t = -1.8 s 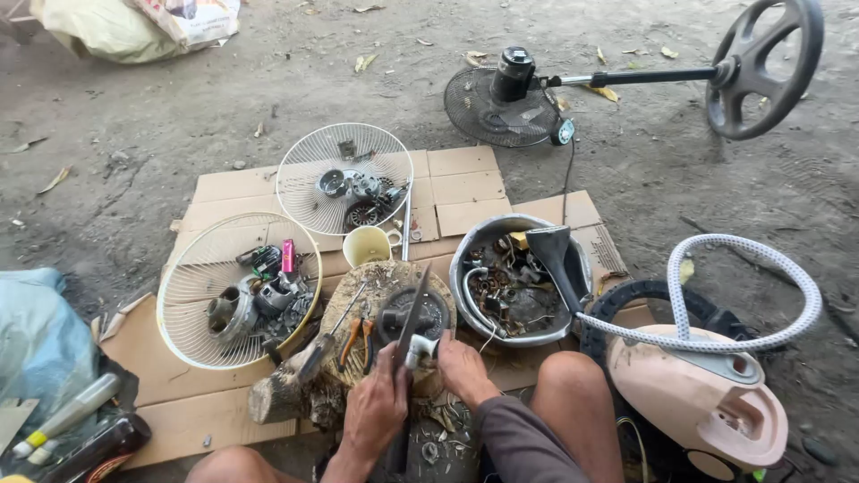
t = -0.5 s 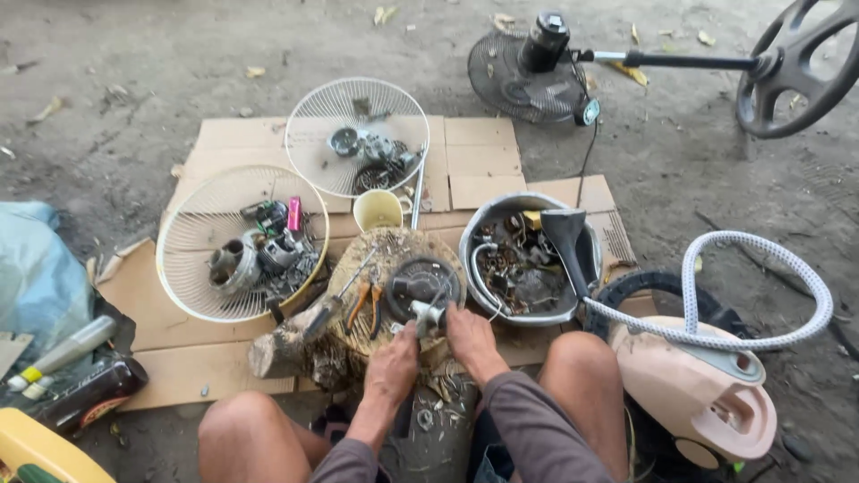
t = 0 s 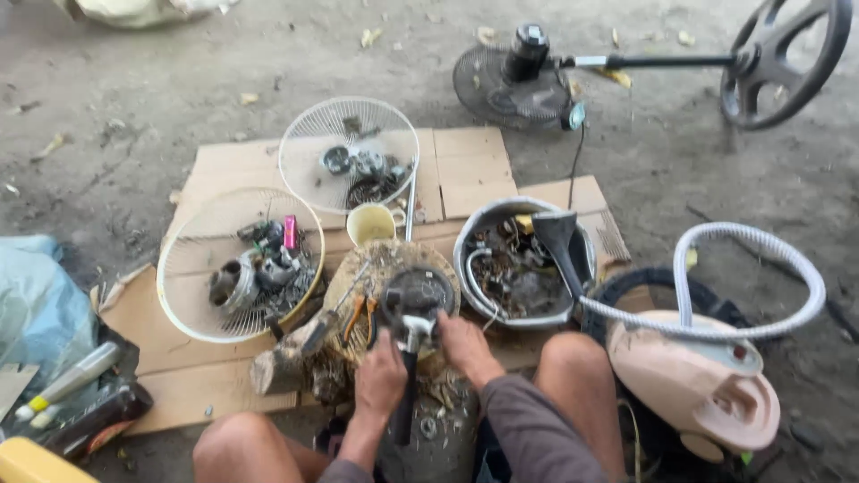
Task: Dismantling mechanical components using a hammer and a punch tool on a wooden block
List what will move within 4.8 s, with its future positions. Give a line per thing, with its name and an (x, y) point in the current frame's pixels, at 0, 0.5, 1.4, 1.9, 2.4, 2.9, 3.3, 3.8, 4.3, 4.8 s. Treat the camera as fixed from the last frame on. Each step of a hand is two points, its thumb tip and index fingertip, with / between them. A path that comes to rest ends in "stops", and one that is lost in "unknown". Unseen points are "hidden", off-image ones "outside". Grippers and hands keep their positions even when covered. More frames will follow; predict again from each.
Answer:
large knife: (392, 326) (343, 279) (310, 285) (326, 279) (339, 282) (374, 300) (375, 301) (422, 287) (435, 318) (427, 309)
silver metal pipe fitting: (419, 329) (408, 324) (405, 343) (399, 344) (408, 334) (414, 335) (419, 326) (441, 315) (449, 314) (449, 320)
left hand: (393, 342)/(393, 339) (367, 327)/(374, 313) (355, 339)/(363, 323) (359, 336)/(367, 326) (367, 326)/(378, 322) (387, 332)/(398, 338) (390, 334)/(401, 337) (416, 331)/(419, 312) (433, 338)/(424, 319) (420, 326)/(420, 327)
right hand: (441, 322)/(445, 337) (429, 337)/(422, 305) (431, 362)/(423, 319) (424, 367)/(416, 320) (425, 361)/(431, 319) (417, 363)/(423, 321) (415, 346)/(419, 310) (466, 296)/(435, 313) (462, 298)/(465, 285) (466, 300)/(448, 302)

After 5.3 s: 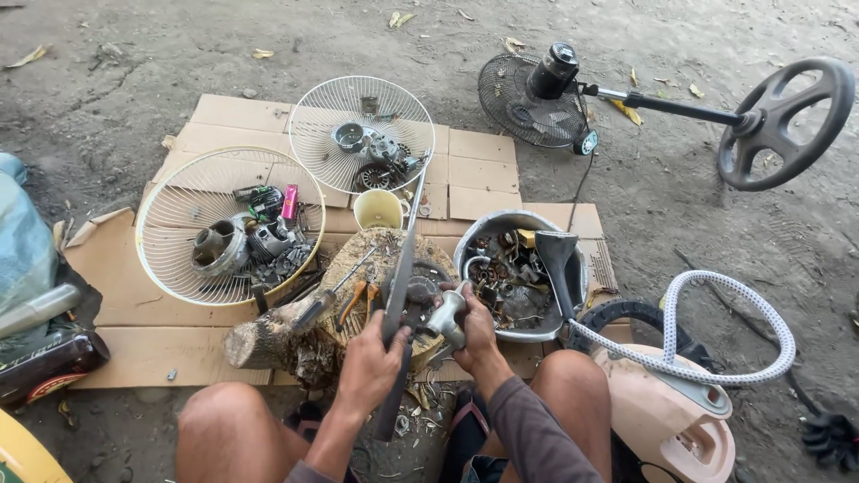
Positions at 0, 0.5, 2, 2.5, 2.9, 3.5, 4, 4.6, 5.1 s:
large knife: (400, 282) (429, 329) (419, 285) (436, 301) (447, 315) (443, 326) (429, 307) (421, 298) (452, 291)
silver metal pipe fitting: (446, 317) (452, 318) (457, 319) (466, 326) (465, 338) (475, 329) (475, 323) (477, 322) (470, 318)
left hand: (404, 330)/(402, 334) (428, 342)/(429, 326) (432, 330)/(432, 318) (447, 358)/(451, 344) (456, 371)/(459, 356) (450, 374)/(454, 359) (437, 358)/(444, 347) (430, 350)/(437, 337) (440, 347)/(437, 328)
right hand: (473, 284)/(445, 285) (469, 297)/(456, 295) (471, 296)/(457, 291) (486, 289)/(464, 281) (472, 298)/(444, 285) (495, 295)/(474, 297) (509, 295)/(492, 281) (505, 309)/(499, 292) (495, 295)/(474, 297)

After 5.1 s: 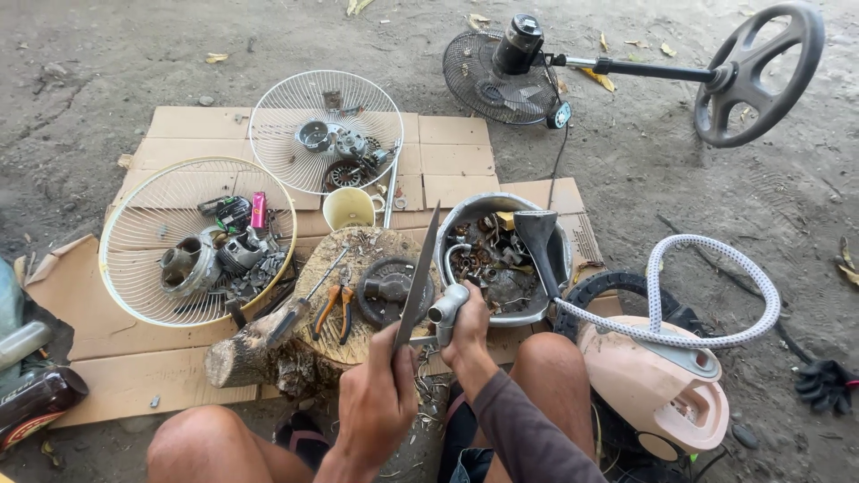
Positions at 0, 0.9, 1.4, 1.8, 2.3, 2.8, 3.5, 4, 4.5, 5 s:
large knife: (417, 287) (407, 321) (413, 326) (402, 334) (398, 282) (409, 301) (474, 351) (420, 320) (394, 283) (386, 276)
silver metal pipe fitting: (447, 309) (446, 299) (446, 299) (446, 293) (436, 311) (454, 319) (468, 326) (461, 322) (420, 328) (420, 322)
left hand: (410, 347)/(405, 327) (405, 338)/(404, 326) (411, 333)/(407, 313) (404, 330)/(399, 313) (409, 336)/(413, 334) (419, 357)/(421, 351) (446, 386)/(444, 367) (424, 369)/(424, 360) (409, 341)/(409, 343) (400, 328)/(402, 320)
right hand: (471, 282)/(450, 286) (478, 279)/(457, 284) (477, 281)/(458, 289) (479, 278)/(456, 280) (460, 280)/(438, 292) (482, 282)/(466, 275) (487, 281)/(462, 275) (491, 283)/(471, 272) (426, 300)/(410, 301) (434, 297)/(418, 297)

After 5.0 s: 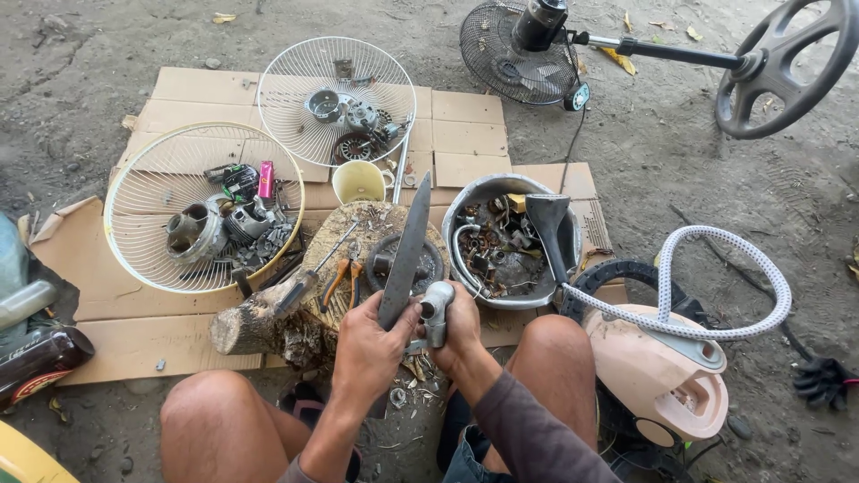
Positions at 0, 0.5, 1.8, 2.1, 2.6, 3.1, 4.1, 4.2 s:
large knife: (405, 259) (414, 265) (348, 287) (349, 288) (363, 306) stops
silver metal pipe fitting: (435, 307) (446, 299) (454, 273) (464, 271) (458, 275) (443, 287) (429, 292) (429, 290)
black-handled hammer: (385, 288) (385, 288) (385, 288) (385, 288) (391, 339) (403, 352) (414, 372) (429, 373)
left hand: (419, 312)/(420, 305) (420, 321)/(421, 322) (344, 316)/(334, 298) (362, 329)/(333, 300) (379, 351)/(370, 324) (389, 342)/(376, 337) (389, 341)/(361, 322) (392, 336)/(379, 335)
right hand: (449, 283)/(433, 282) (470, 265)/(456, 267) (479, 252)/(474, 258) (483, 250)/(487, 254) (464, 267)/(486, 271) (444, 289)/(483, 270) (456, 310)/(459, 290) (458, 298)/(453, 296)

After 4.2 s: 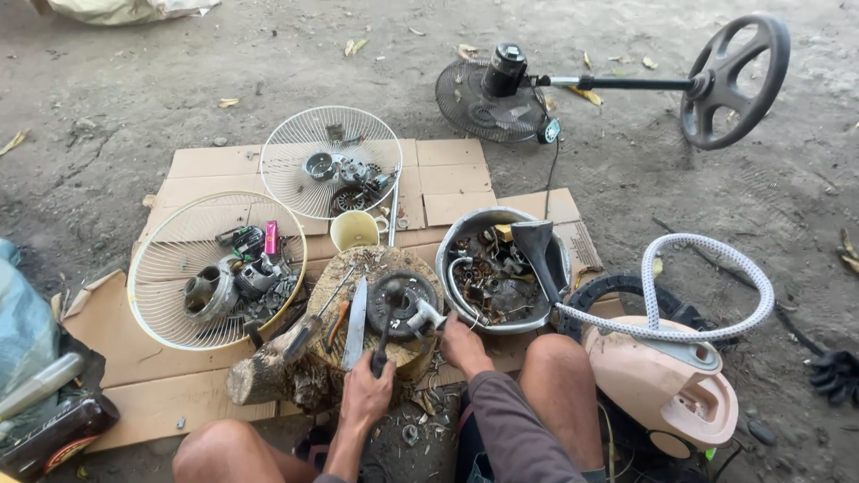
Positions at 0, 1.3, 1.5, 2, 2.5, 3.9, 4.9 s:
silver metal pipe fitting: (425, 318) (429, 325) (431, 319) (454, 283) (420, 294) (427, 312) (421, 288)
black-handled hammer: (383, 342) (396, 339) (391, 338) (393, 340) (319, 323) (395, 350) (395, 340)
left hand: (392, 362)/(380, 362) (405, 360)/(404, 356) (401, 355)/(388, 352) (409, 356)/(409, 362) (340, 346)/(344, 349) (398, 371)/(396, 381) (396, 366)/(384, 341)
right hand: (453, 322)/(450, 322) (454, 331)/(461, 338) (457, 337)/(460, 335) (460, 304)/(464, 307) (433, 309)/(438, 315) (440, 335)/(447, 334) (433, 308)/(431, 314)

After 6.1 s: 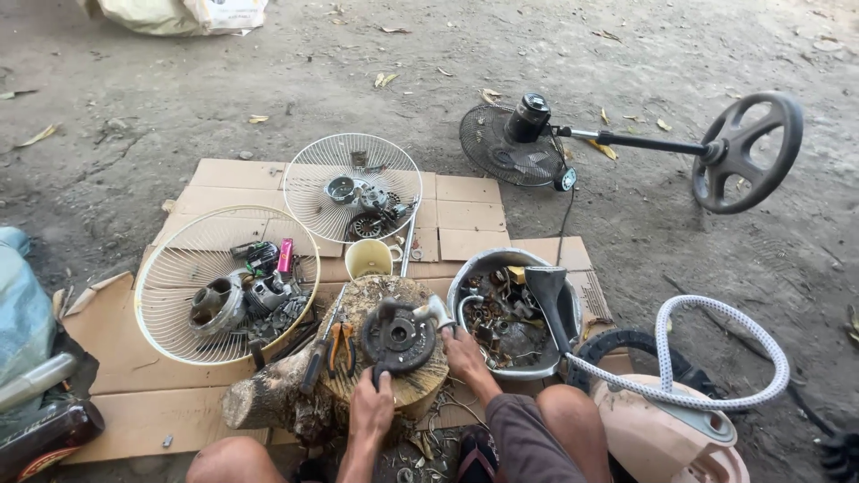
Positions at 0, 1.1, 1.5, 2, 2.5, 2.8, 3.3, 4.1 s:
silver metal pipe fitting: (434, 313) (416, 334) (421, 339) (425, 335) (430, 342) (431, 341) (431, 339) (437, 328)
black-handled hammer: (378, 362) (385, 355) (392, 355) (388, 354) (414, 365) (408, 363) (413, 361) (413, 377)
left hand: (384, 374)/(388, 373) (393, 384)/(382, 386) (402, 378)/(390, 380) (401, 380)/(395, 379) (419, 390)/(412, 386) (418, 387)/(409, 380) (422, 391)/(417, 385) (410, 413)/(397, 406)
right hand: (447, 329)/(443, 342) (444, 355)/(446, 346) (444, 355)/(450, 353) (442, 355)/(450, 357) (443, 360)/(451, 358) (443, 362)/(451, 364) (441, 355)/(450, 356) (441, 351)/(455, 359)

